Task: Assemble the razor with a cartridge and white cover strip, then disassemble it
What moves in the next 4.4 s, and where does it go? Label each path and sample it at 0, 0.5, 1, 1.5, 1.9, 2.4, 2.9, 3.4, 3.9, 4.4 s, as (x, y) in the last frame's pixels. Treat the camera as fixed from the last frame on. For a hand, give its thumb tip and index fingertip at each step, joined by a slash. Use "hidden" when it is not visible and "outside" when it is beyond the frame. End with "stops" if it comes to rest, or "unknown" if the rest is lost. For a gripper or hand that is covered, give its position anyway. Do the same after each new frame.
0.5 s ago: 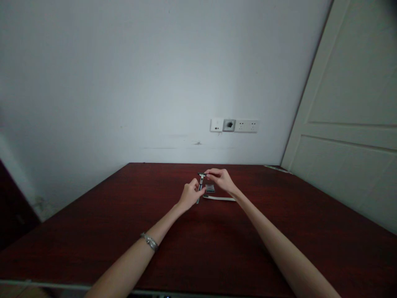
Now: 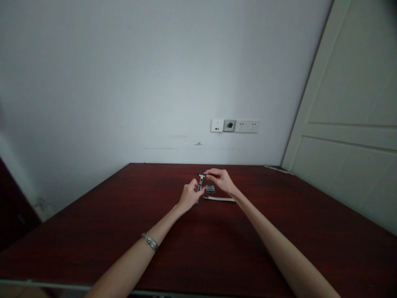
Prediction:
green razor cartridge: hidden hidden hidden hidden hidden (188, 189) (188, 189) (188, 189) (185, 187) (198, 180)
left hand: (204, 188)/(197, 191) (203, 187)/(196, 190) (200, 181)/(197, 184) (197, 176)/(199, 178) (198, 179)/(200, 181) (185, 175)/(186, 174) (184, 182)/(184, 180) (189, 190)/(188, 183) (189, 191)/(189, 184) (199, 185)/(200, 175)
right hand: (208, 176)/(204, 177) (207, 176)/(204, 174) (211, 171)/(208, 169) (197, 186)/(201, 191) (195, 191)/(197, 193) (192, 188)/(197, 185) (193, 193)/(196, 189) (206, 181)/(208, 185) (213, 182)/(214, 185) (208, 177)/(206, 179)

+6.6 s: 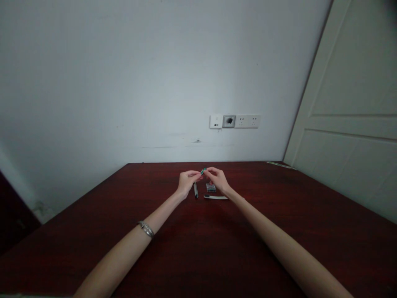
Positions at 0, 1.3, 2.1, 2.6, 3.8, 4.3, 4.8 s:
green razor cartridge: (203, 171) (209, 183) (209, 185) (209, 185) hidden hidden hidden
white toothbrush with dark bristles: (219, 197) (219, 197) (219, 197) (219, 197) (219, 197) (222, 198) (244, 180)
left hand: (202, 174)/(201, 174) (193, 172)/(194, 174) (192, 174)/(193, 175) (193, 174)/(194, 175) (189, 178)/(188, 180) (188, 183)/(187, 186) (185, 179)/(186, 181)
right hand: (204, 171)/(204, 173) (212, 183)/(212, 185) (213, 187)/(213, 188) (214, 187)/(213, 188) (225, 198)/(223, 196) (228, 199)/(226, 200) (245, 182)/(244, 182)

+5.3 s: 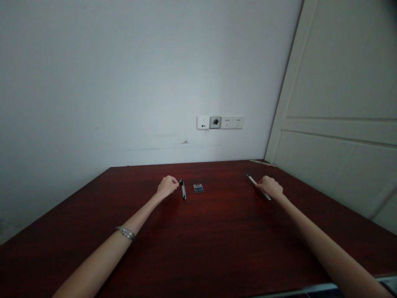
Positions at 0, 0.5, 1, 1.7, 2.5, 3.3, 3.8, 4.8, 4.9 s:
razor with gray and black handle: (184, 190) (184, 190) (184, 190) (182, 185) (261, 174) (263, 180) (261, 179) stops
clear razor cartridge case: (198, 188) (198, 188) (198, 188) (198, 188) (198, 188) (199, 187) (201, 184) (216, 184) (218, 185)
left hand: (177, 185)/(178, 187) (175, 182)/(176, 184) (165, 179)/(167, 179) (166, 178)/(168, 179) (198, 192)/(198, 179) (197, 192)/(197, 177) (198, 189)/(199, 177) (212, 191)/(212, 176) (215, 193)/(215, 177)
right hand: (256, 186)/(258, 186) (250, 182)/(254, 183) (188, 185)/(190, 184) (183, 191)/(185, 186) (262, 178)/(262, 179) (265, 184)/(266, 186) (261, 184)/(264, 187) (236, 186)/(231, 171) (231, 194)/(223, 173)

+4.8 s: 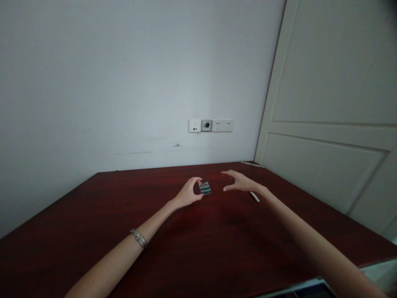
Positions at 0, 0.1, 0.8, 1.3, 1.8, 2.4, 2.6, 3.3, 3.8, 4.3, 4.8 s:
clear razor cartridge case: (205, 188) (207, 189) (220, 181) (259, 181) (256, 184) stops
left hand: (201, 195)/(202, 180) (204, 197)/(205, 181) (202, 190)/(201, 178) (186, 184)/(186, 178) (182, 186)/(182, 181) (173, 187)/(173, 182) (164, 188)/(164, 183) (159, 193)/(160, 186) (165, 196)/(165, 188) (166, 196)/(165, 191) (165, 197)/(165, 191)
right hand: (225, 189)/(221, 174) (220, 198)/(213, 176) (223, 188)/(219, 178) (263, 185)/(257, 179) (259, 187)/(253, 180) (261, 181)/(252, 174) (247, 173)/(241, 165) (196, 197)/(194, 188) (199, 196)/(197, 193) stops

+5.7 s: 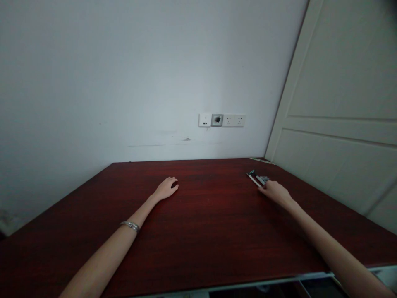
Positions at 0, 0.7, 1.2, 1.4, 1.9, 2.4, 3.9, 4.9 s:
white toothbrush with dark bristles: (258, 185) (258, 182) (215, 168) (205, 167) (200, 167) (193, 182) (193, 191) (193, 191)
left hand: (178, 186)/(178, 182) (178, 185)/(178, 181) (204, 172)/(203, 173) (204, 166)/(205, 168) (202, 166)/(201, 168) (196, 178)/(194, 180) (188, 176)/(186, 180) (174, 169)/(175, 172)
right hand: (259, 188)/(264, 192) (261, 184)/(262, 188) (222, 175)/(220, 176) (212, 174)/(210, 175) (202, 180)/(203, 180) (197, 183)/(200, 187) (252, 174)/(252, 174) (264, 182)/(266, 181)

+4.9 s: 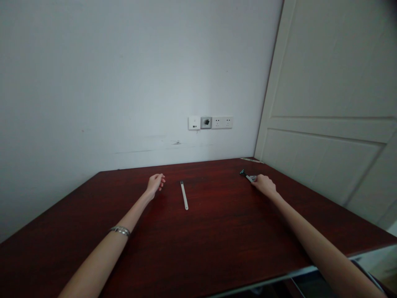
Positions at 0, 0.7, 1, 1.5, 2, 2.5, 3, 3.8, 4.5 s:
razor with gray and black handle: (249, 178) (233, 169) (208, 165) (192, 169) (177, 173) (169, 189) (169, 193) stops
clear razor cartridge case: (254, 177) (254, 177) (254, 177) (254, 177) (254, 177) (254, 177) (254, 178) (238, 174) (191, 186)
left hand: (163, 175)/(164, 178) (174, 170)/(175, 175) (193, 171)/(191, 176) (196, 168)/(193, 173) (180, 172)/(177, 179) (170, 187)/(167, 193) (170, 191)/(168, 196) (173, 193)/(167, 198) (168, 182)/(161, 187)
right hand: (252, 182)/(255, 181) (235, 174)/(236, 177) (210, 172)/(209, 174) (194, 177)/(195, 179) (220, 174)/(220, 169) (251, 181)/(254, 171) (253, 181)/(254, 173) (238, 176)/(241, 168) (191, 192)/(192, 180)

